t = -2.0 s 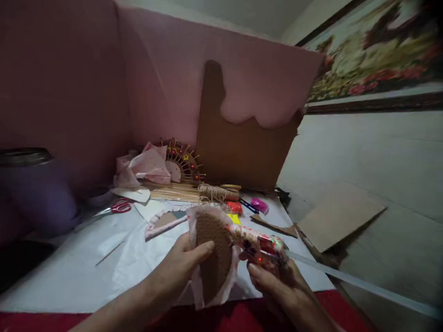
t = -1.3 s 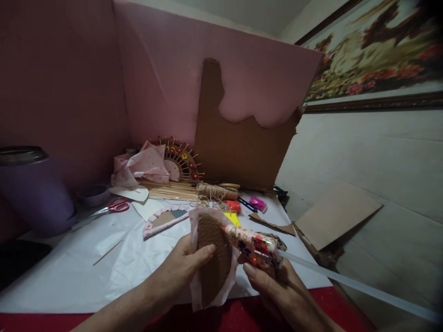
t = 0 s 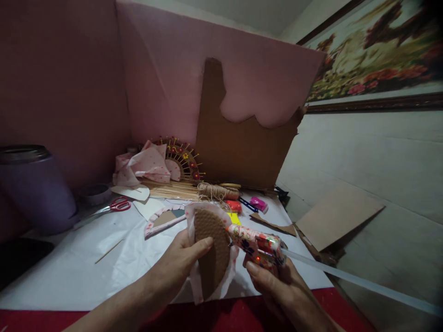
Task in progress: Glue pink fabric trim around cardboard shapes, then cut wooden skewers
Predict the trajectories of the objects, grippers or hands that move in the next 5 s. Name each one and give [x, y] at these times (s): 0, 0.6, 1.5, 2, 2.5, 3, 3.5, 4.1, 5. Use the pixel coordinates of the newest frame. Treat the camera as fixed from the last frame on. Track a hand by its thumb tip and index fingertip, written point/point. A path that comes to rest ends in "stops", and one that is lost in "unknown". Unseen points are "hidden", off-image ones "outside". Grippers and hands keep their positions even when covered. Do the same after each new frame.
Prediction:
cardboard semicircle with pink fabric: [212, 252] [209, 247] [213, 252] [213, 252] [210, 248] [210, 249] [212, 252] [209, 248] [205, 242]
left hand: [217, 240]/[224, 234] [214, 234]/[219, 230] [218, 241]/[223, 241] [219, 242]/[224, 242] [216, 235]/[222, 231] [217, 238]/[223, 234] [219, 243]/[223, 242] [214, 235]/[220, 230] [209, 228]/[213, 224]
right hand: [248, 259]/[246, 271] [248, 266]/[250, 281] [247, 260]/[257, 288] [247, 262]/[253, 289] [246, 261]/[242, 273] [247, 262]/[245, 277] [247, 261]/[255, 279] [246, 262]/[242, 274] [245, 264]/[240, 272]

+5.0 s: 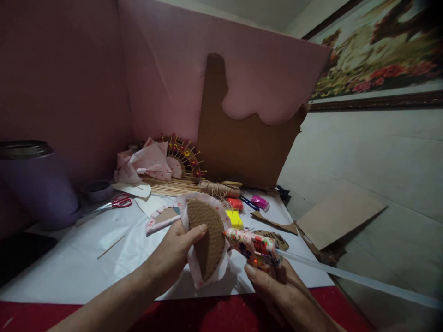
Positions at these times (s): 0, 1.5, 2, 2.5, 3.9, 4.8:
cardboard semicircle with pink fabric: [206, 239] [202, 232] [202, 232] [192, 222] [212, 242] [213, 246]
floral hot glue gun: [256, 249] hidden [259, 254] [272, 225] [285, 268] [285, 268]
left hand: [210, 225]/[215, 222] [206, 221]/[207, 215] [204, 221]/[206, 216] [196, 211]/[196, 205] [212, 227]/[220, 215] [217, 232]/[225, 228]

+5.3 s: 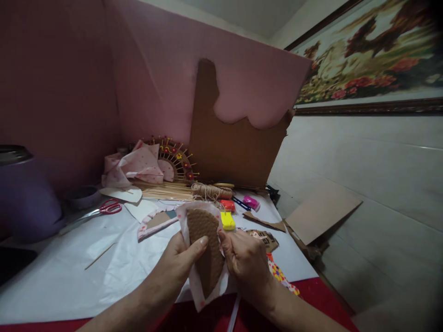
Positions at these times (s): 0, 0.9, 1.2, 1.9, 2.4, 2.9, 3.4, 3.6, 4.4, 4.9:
cardboard semicircle with pink fabric: [206, 251] [212, 261] [214, 266] [212, 262] [213, 271] stops
left hand: [210, 237]/[217, 232] [219, 249]/[227, 243] [219, 251]/[225, 244] [219, 247]/[225, 244] [223, 257]/[228, 251] [223, 257]/[229, 258] [223, 258]/[225, 261] [223, 258]/[226, 260] [222, 257]/[225, 259] [222, 258]/[225, 256]
right hand: [224, 235]/[224, 254] [230, 228]/[230, 258] [224, 232]/[227, 257] [231, 228]/[224, 250] [232, 227]/[232, 240] [241, 225]/[239, 237] [231, 235]/[237, 249] [237, 237]/[238, 247] [240, 242]/[234, 245] [241, 238]/[235, 246]

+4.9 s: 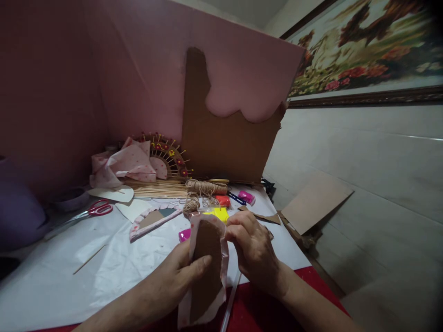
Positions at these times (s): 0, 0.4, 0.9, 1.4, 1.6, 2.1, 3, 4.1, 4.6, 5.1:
left hand: [214, 255]/[218, 252] [215, 258]/[221, 253] [213, 255]/[219, 252] [213, 255]/[218, 250] [214, 255]/[220, 252] [215, 260]/[219, 254] [214, 261]/[222, 259] [214, 265]/[222, 259] [215, 263]/[223, 248] [213, 261]/[221, 248]
right hand: [233, 234]/[227, 242] [231, 242]/[224, 250] [231, 238]/[222, 239] [235, 236]/[225, 240] [232, 236]/[222, 239] [231, 240]/[225, 248] [227, 222]/[226, 244] [223, 236]/[230, 256] [221, 243]/[230, 260] [219, 239]/[229, 258]

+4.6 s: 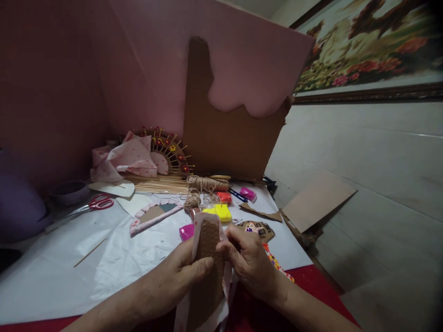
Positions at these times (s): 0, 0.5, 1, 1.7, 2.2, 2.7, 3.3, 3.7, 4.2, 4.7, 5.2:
cardboard semicircle with pink fabric: [206, 272] [205, 270] [204, 261] [200, 253] [202, 265] [199, 263] [197, 264] [197, 265] [197, 264] [199, 265] [197, 268]
floral hot glue gun: [271, 257] [271, 257] [271, 257] [271, 257] [271, 257] [258, 243] [281, 231] [277, 226] [278, 226] [252, 247] [248, 245]
torn printed cardboard scrap: [260, 231] [260, 231] [260, 231] [260, 231] [260, 231] [260, 231] [267, 219] [248, 220] stops
left hand: [216, 260]/[224, 245] [214, 258]/[222, 245] [213, 236]/[213, 233] [210, 243]/[215, 232] [210, 233]/[211, 229] [207, 230]/[206, 230] [206, 232]/[206, 233] [206, 233]/[207, 236] [207, 234]/[207, 239] [207, 238]/[209, 241] [206, 240]/[209, 248]
right hand: [223, 239]/[231, 256] [221, 236]/[230, 254] [221, 232]/[229, 253] [221, 229]/[216, 231] [219, 223]/[217, 231] [262, 242]/[264, 236] [274, 243]/[273, 242] [275, 241]/[272, 241] [278, 236]/[268, 240] [248, 263]/[253, 307] [242, 258]/[251, 291]

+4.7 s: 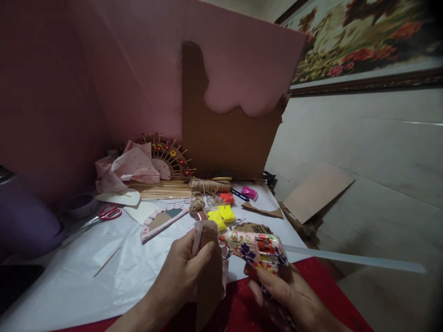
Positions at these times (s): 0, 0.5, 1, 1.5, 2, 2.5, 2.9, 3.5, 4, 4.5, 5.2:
floral hot glue gun: [258, 249] [254, 248] [254, 249] [254, 249] [251, 247] [249, 246] [246, 246] [247, 246] [257, 237] [281, 225] [264, 229]
left hand: [216, 243]/[218, 246] [215, 245]/[218, 252] [214, 245]/[217, 253] [213, 246]/[218, 252] [215, 246]/[221, 249] [215, 246]/[222, 245] [215, 248]/[223, 247] [217, 244]/[218, 247] [217, 243]/[216, 248] [210, 233]/[209, 236] [209, 232]/[209, 236]
right hand: [255, 265]/[261, 303] [249, 261]/[258, 289] [250, 264]/[250, 281] [248, 262]/[234, 251] [246, 262]/[229, 258] [243, 261]/[227, 260] [241, 260]/[224, 252] [244, 261]/[234, 269] [253, 247]/[256, 283] [280, 241]/[278, 246] [268, 244]/[259, 242]

